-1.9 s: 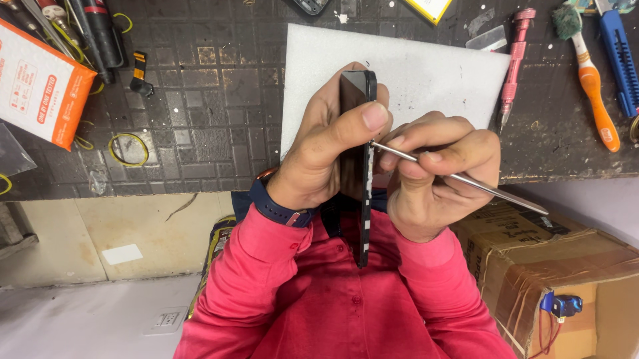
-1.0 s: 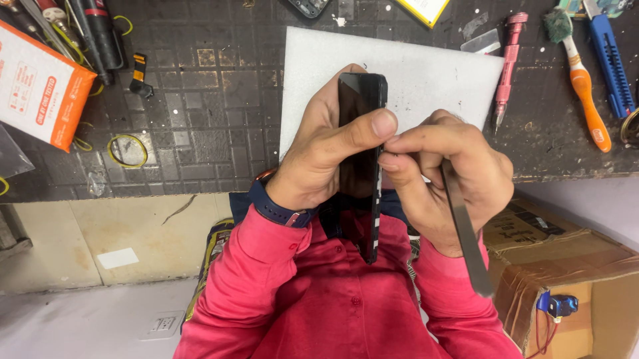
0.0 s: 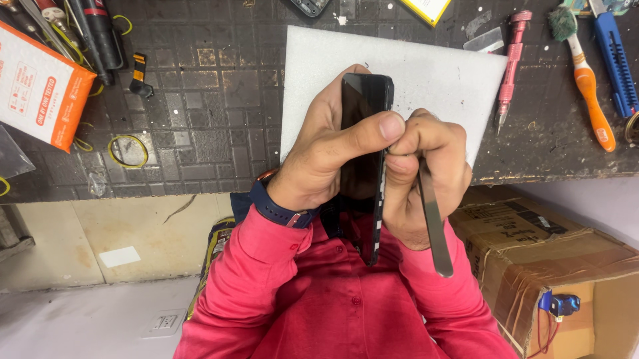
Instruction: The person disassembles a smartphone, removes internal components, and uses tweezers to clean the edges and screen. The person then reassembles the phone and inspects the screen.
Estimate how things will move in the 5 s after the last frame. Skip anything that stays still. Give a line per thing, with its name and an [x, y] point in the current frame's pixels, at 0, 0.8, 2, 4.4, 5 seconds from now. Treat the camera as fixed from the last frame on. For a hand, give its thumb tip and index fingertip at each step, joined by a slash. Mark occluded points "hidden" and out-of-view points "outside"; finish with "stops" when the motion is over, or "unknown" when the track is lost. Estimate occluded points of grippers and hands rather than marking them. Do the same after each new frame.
black smartphone screen and frame assembly: [367, 168] [369, 169] [370, 166] [329, 162] [328, 167]
metal tweezers: [430, 207] [429, 213] [439, 213] hidden [485, 134]
left hand: [392, 120]/[380, 103] [392, 121]/[379, 106] [387, 115]/[379, 105] [305, 88]/[335, 97] [267, 82]/[386, 64]
right hand: [394, 146]/[403, 144] [399, 159]/[408, 141] [406, 154]/[419, 140] unknown

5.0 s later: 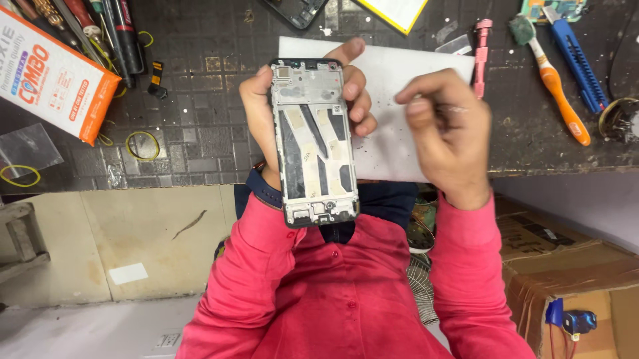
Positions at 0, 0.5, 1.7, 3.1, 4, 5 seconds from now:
black smartphone screen and frame assembly: [315, 142] [317, 159] [361, 73] [389, 74] [410, 59] [386, 57]
metal tweezers: [447, 108] [469, 111] [435, 151] [428, 137] [467, 109] [480, 90]
left hand: [261, 67]/[358, 53] [265, 71]/[381, 51] outside [433, 38]/outside [400, 4]/outside outside
right hand: [411, 94]/[409, 99] [438, 104]/[412, 110] [407, 135]/[407, 123] [414, 119]/[419, 131] [465, 106]/[458, 97] [478, 99]/[460, 98]

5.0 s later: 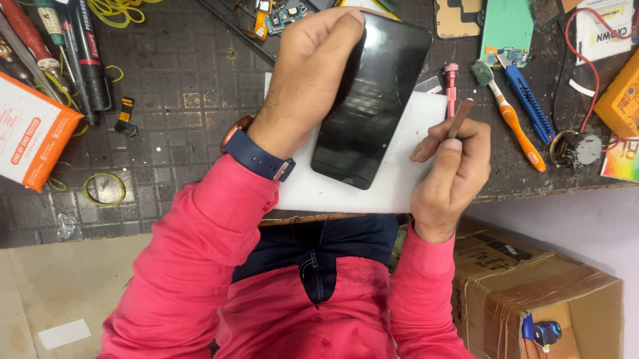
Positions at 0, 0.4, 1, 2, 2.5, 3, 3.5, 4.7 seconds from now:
black smartphone screen and frame assembly: [371, 100] [298, 94] [291, 103] [371, 120] [387, 126] [364, 107] [356, 108] [352, 115]
metal tweezers: [454, 128] [453, 127] [446, 128] [444, 126] [508, 147] [475, 192] [445, 230] [400, 242]
left hand: [360, 16]/[377, 44] outside/[325, 36] outside/[303, 56] [404, 90]/[392, 68] [402, 86]/[409, 66] [335, 7]/[398, 40] [315, 11]/[385, 36] [305, 13]/[371, 46]
right hand: [453, 136]/[436, 135] [454, 138]/[436, 138] [450, 138]/[431, 140] [440, 126]/[447, 124] [485, 134]/[501, 132] [451, 183]/[465, 180] [415, 214]/[439, 212] [373, 230]/[414, 235]

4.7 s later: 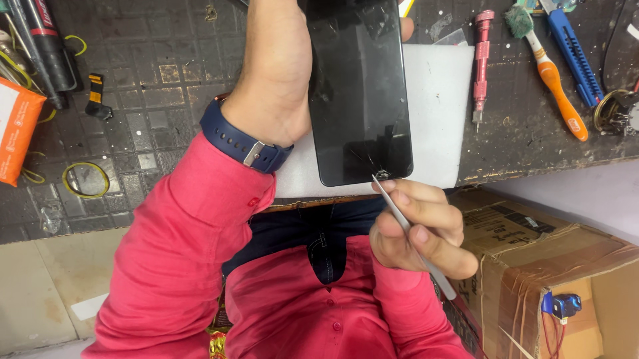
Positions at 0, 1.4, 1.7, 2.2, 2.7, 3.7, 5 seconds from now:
black smartphone screen and frame assembly: [358, 85] [371, 100] [415, 101] [432, 76] [429, 75] [296, 109] [358, 103]
metal tweezers: [412, 236] [425, 250] [468, 219] [477, 207] [473, 204] [488, 197] [508, 150]
left hand: outside outside [392, 20]/[426, 7] [417, 151]/[429, 11] [419, 134]/[434, 7] [333, 204]/[307, 59] [357, 195]/[360, 57]
right hand: [382, 222]/[430, 228] [398, 231]/[443, 242] [450, 202]/[480, 218] [467, 190]/[487, 203] [462, 189]/[488, 199] [495, 188]/[486, 179] [596, 84]/[572, 125]

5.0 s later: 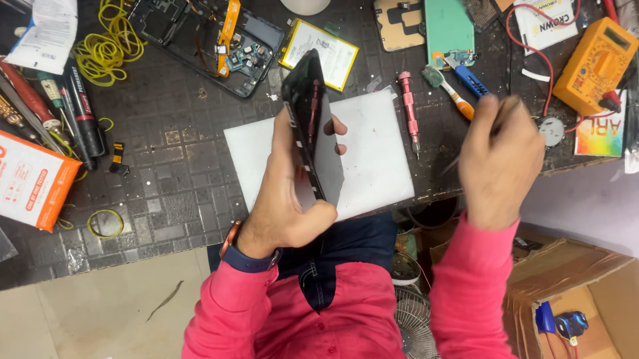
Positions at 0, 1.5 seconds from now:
black smartphone screen and frame assembly: [313, 130] [300, 127]
metal tweezers: [455, 162] [486, 88]
right hand: [493, 101]/[491, 133] [551, 4]/outside

